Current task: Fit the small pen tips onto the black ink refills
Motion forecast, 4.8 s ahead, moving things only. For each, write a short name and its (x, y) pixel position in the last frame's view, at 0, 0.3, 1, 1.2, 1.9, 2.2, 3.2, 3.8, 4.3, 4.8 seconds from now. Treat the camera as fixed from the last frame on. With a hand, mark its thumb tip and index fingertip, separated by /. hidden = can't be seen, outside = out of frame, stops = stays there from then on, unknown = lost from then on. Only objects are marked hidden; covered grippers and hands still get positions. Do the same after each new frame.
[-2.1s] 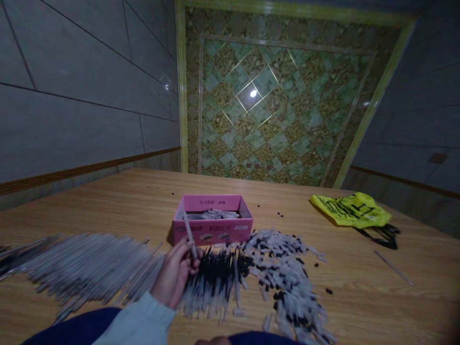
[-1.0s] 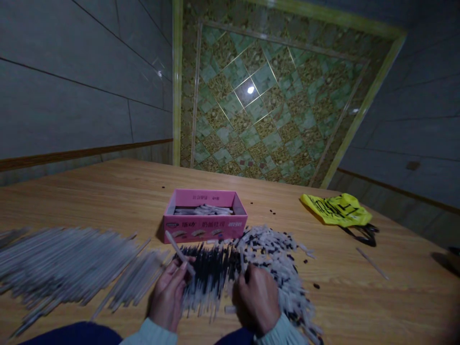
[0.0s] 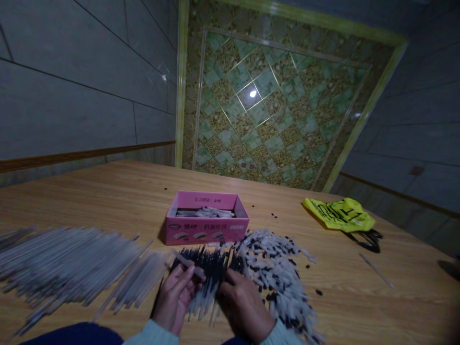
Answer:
translucent pen barrel: (190, 265) (188, 266) (187, 270) (189, 272) (194, 281) (189, 273) (192, 275) (194, 276) (195, 277) (198, 280)
black ink refill: hidden hidden (255, 265) (253, 267) (228, 283) hidden hidden hidden hidden hidden
left hand: (197, 269)/(192, 265) (197, 271)/(192, 266) (197, 273)/(191, 267) (202, 272)/(194, 269) (209, 280)/(200, 280) (200, 274)/(192, 270) (204, 274)/(197, 272) (207, 275)/(200, 274) (210, 276)/(202, 277) (212, 279)/(206, 281)
right hand: (226, 298)/(223, 301) (223, 300)/(218, 300) (260, 268)/(259, 264) (258, 269)/(256, 265) (235, 282)/(231, 282) (251, 281)/(246, 283) (220, 295)/(224, 298) (229, 285)/(228, 285) (228, 289)/(228, 283) (227, 291)/(228, 287)

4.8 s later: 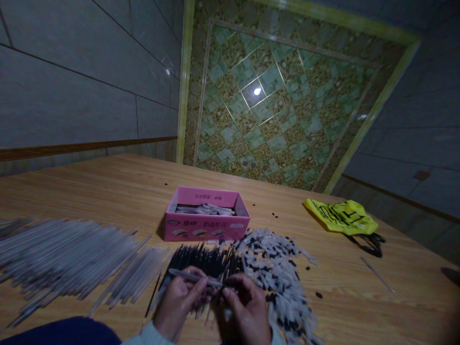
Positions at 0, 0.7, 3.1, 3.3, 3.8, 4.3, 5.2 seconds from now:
translucent pen barrel: (195, 278) (197, 280) (208, 276) (210, 278) (212, 281) (214, 289) (213, 292)
translucent pen cap: hidden hidden (250, 271) (245, 272) (243, 272) (235, 280) (232, 288)
left hand: (210, 277)/(204, 280) (212, 282)/(206, 282) (208, 280)/(211, 273) (208, 281)/(212, 274) (209, 284)/(214, 279) (214, 289)/(217, 288) (207, 296)/(217, 294)
right hand: (226, 290)/(226, 287) (229, 286)/(227, 303) (253, 266)/(251, 261) (247, 270)/(246, 266) (249, 268)/(247, 267) (243, 273)/(239, 275) (237, 280)/(237, 292)

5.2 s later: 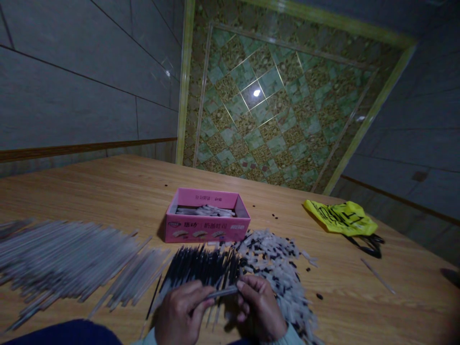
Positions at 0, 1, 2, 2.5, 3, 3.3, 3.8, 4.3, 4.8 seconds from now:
translucent pen barrel: hidden hidden hidden hidden hidden hidden (183, 260) (187, 263) (192, 267)
black ink refill: hidden hidden hidden hidden hidden hidden (251, 270) (245, 271) (228, 268)
left hand: (208, 298)/(218, 296) (168, 265)/(175, 253) (154, 273)/(161, 270) (163, 267)/(167, 266) (157, 275)/(159, 277) (160, 268)/(161, 272) (183, 260)/(181, 257) (188, 265)/(188, 261) (193, 269)/(189, 266)

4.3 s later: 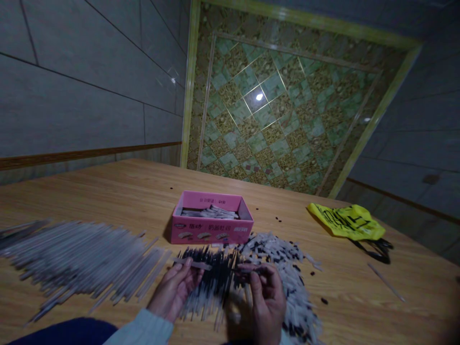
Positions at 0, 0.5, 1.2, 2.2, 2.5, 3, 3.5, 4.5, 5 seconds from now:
translucent pen barrel: (193, 264) (197, 267) (193, 264) (201, 272) (200, 272) (199, 272) stops
black ink refill: (248, 271) (232, 269) hidden hidden hidden hidden hidden hidden hidden
left hand: (193, 265)/(193, 261) (198, 269)/(195, 266) (195, 267)/(193, 265) (208, 271)/(198, 269) (205, 271)/(196, 268) (204, 270)/(198, 271) (205, 269)/(200, 276) stops
right hand: (254, 273)/(253, 271) (245, 271)/(240, 267) (247, 279)/(242, 280) (234, 278)/(231, 268) (238, 274)/(233, 267) (229, 283)/(230, 281) (226, 285)/(229, 281) (229, 280)/(228, 292) (227, 284)/(227, 297)

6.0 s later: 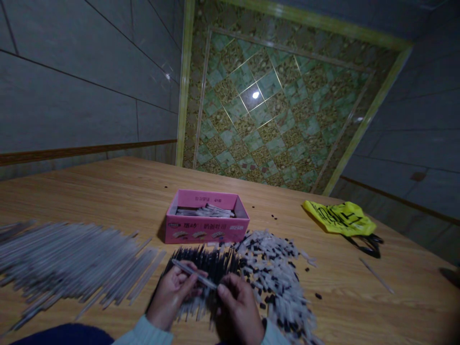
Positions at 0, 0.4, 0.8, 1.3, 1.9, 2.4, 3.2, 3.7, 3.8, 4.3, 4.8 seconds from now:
translucent pen barrel: (195, 275) (192, 261) (199, 270) (201, 272) (208, 283) (209, 285) (207, 288) (209, 290) (209, 291) (223, 246) (223, 212)
translucent pen cap: hidden hidden hidden (236, 269) (232, 273) (229, 276) (224, 282) (225, 287) (225, 288) (238, 252) hidden
left hand: (200, 271)/(193, 269) (193, 266)/(197, 259) (201, 273)/(202, 267) (202, 275)/(205, 271) (207, 285)/(213, 281) (209, 285)/(214, 281) (205, 288)/(210, 295) (200, 291)/(211, 291) (200, 292)/(211, 291) (171, 262)/(176, 250) (155, 274)/(158, 275)
right hand: (219, 285)/(221, 293) (252, 271)/(247, 268) (255, 274)/(250, 273) (242, 269)/(238, 265) (239, 268)/(237, 267) (236, 272)/(233, 271) (228, 279)/(228, 290) unknown

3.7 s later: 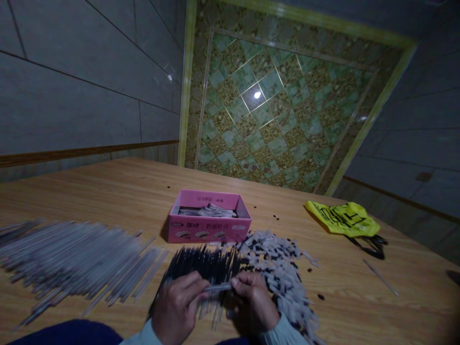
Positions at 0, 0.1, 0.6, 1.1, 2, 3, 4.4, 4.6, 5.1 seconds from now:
translucent pen barrel: (212, 288) (212, 289) (225, 245) (225, 212) hidden hidden hidden hidden hidden
translucent pen barrel: hidden hidden hidden hidden (183, 263) (180, 259) (200, 271) (202, 272) (203, 268)
translucent pen cap: (227, 286) (227, 287) (240, 251) hidden hidden hidden hidden hidden hidden
left hand: (203, 289)/(214, 289) (203, 290)/(214, 290) (175, 261)/(179, 249) (159, 273)/(161, 274) (189, 258)/(189, 260) (183, 260)/(185, 256) (193, 275)/(207, 263) (195, 277)/(210, 265) (197, 276)/(208, 264)

